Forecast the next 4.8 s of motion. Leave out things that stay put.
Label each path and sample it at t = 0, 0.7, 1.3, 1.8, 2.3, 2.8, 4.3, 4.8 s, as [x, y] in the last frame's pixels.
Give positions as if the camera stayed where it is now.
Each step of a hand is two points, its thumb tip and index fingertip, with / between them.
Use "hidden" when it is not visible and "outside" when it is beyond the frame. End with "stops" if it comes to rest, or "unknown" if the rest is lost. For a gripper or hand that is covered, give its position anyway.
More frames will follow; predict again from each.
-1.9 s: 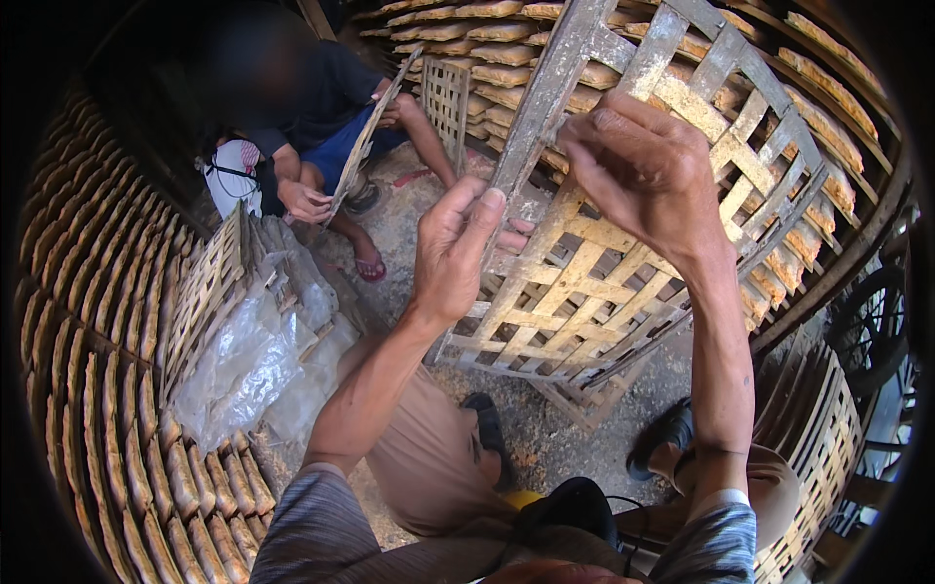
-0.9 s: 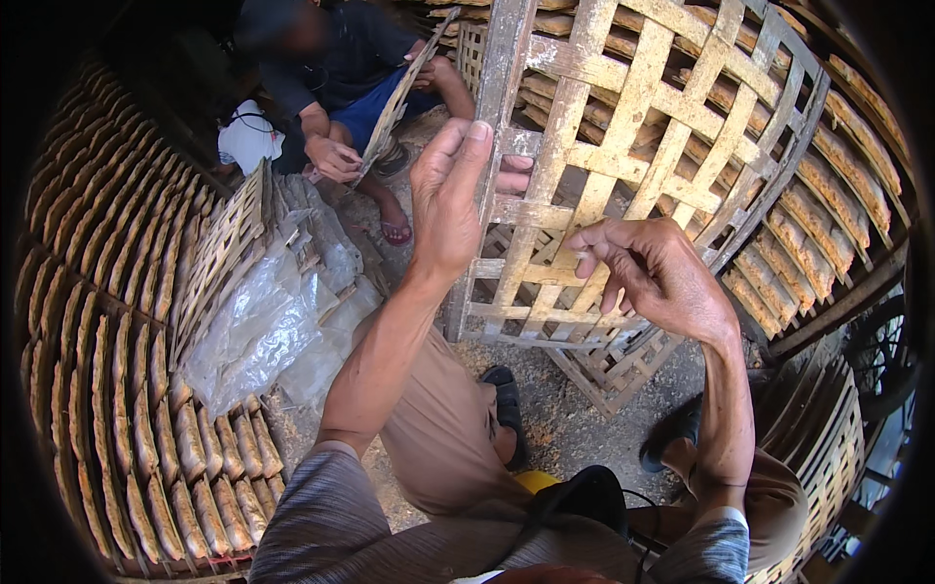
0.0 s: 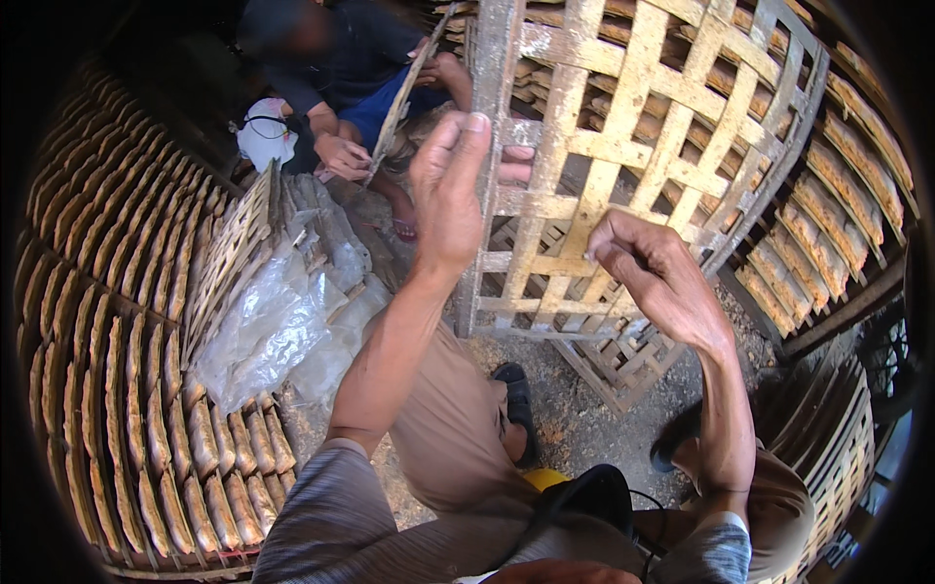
woven bamboo tray: [625, 150] [645, 163] [627, 167] [629, 172] [620, 164] [617, 161] [588, 167] [590, 167]
small metal scraper blade: [589, 254] [536, 137] [522, 156] [519, 158] [511, 153] [507, 157] hidden hidden
left hand: [473, 119]/[504, 123] [489, 111]/[532, 126] [486, 116]/[524, 133] [483, 116]/[523, 137] [473, 111]/[509, 128] [466, 110]/[498, 121] [450, 106]/[484, 103] [452, 103]/[486, 109]
right hand: [598, 251]/[598, 260] [565, 135]/[560, 128] [542, 152]/[542, 154] [540, 161]/[540, 158] [531, 173]/[529, 162] [527, 172]/[527, 171] [516, 249]/[508, 252] [514, 253]/[509, 253]

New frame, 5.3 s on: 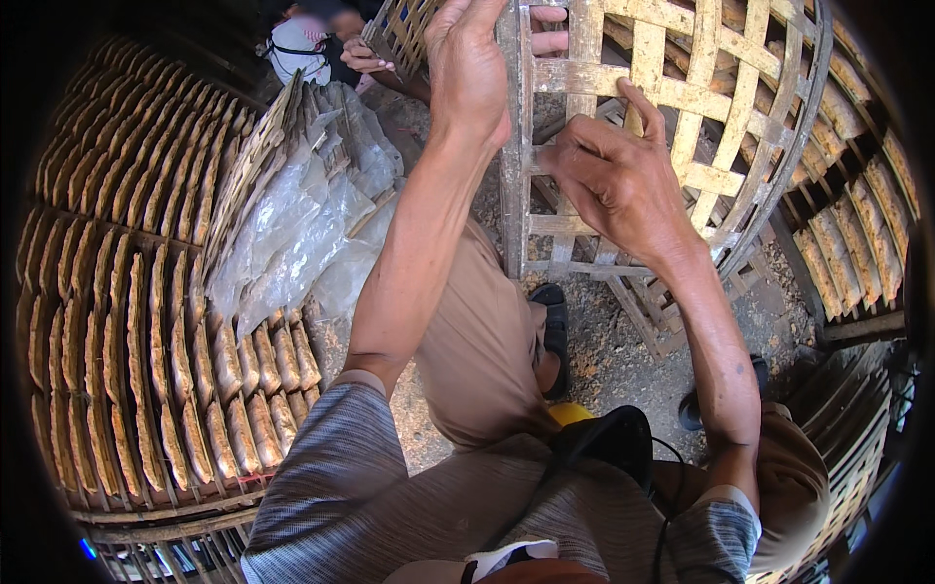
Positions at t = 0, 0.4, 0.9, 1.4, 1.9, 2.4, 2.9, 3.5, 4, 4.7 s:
woven bamboo tray: [657, 66] [655, 63] [648, 58] [635, 62] [623, 50] [610, 41] [614, 71] [607, 73] [576, 63] outside
small metal scraper blade: hidden [537, 137] [542, 167] [546, 195] [549, 220] [566, 243] [563, 247] [545, 248] [549, 255] hidden
left hand: outside outside outside outside outside outside outside outside [374, 7]/outside [383, 1]/outside
right hand: [569, 166]/[561, 159] [567, 155]/[559, 149] [567, 172]/[559, 171] [556, 219]/[549, 207] [573, 231]/[560, 217] [604, 271]/[576, 257] [589, 265]/[571, 247] [568, 266]/[556, 254] [583, 293]/[567, 280] [808, 133]/[823, 134]

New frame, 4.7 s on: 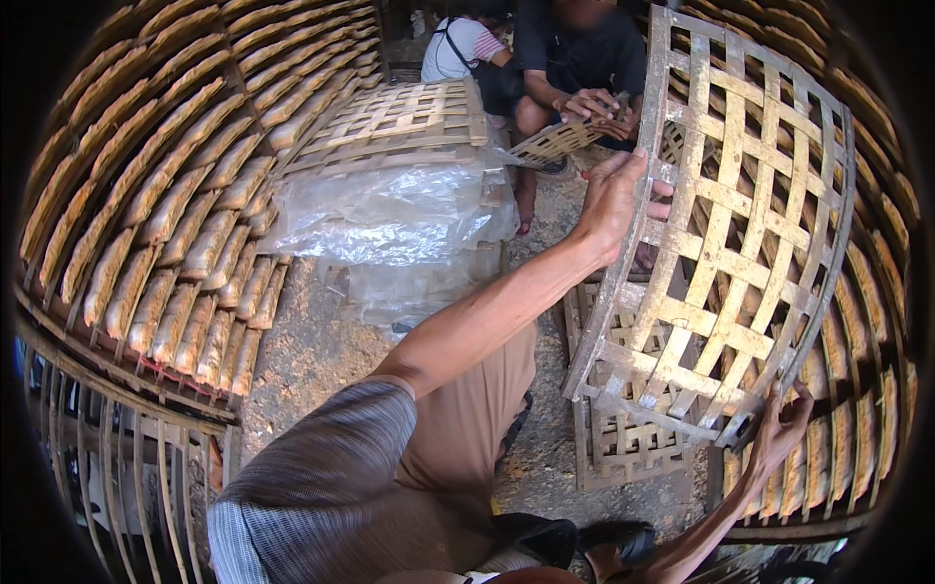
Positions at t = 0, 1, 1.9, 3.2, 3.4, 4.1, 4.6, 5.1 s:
woven bamboo tray: [726, 226] [713, 360] [623, 372] stops
left hand: [641, 144]/[660, 159] [700, 274]/[699, 271] [515, 276]/[521, 283] [581, 272]/[580, 260] [601, 246]/[610, 247] [593, 381]/[611, 353] [647, 397]/[655, 374] [621, 437]/[619, 424]
right hand: [782, 381]/[791, 385] [778, 417]/[781, 417] [732, 361]/[726, 366] [732, 316]/[720, 317] [780, 363]/[767, 350] outside outside outside

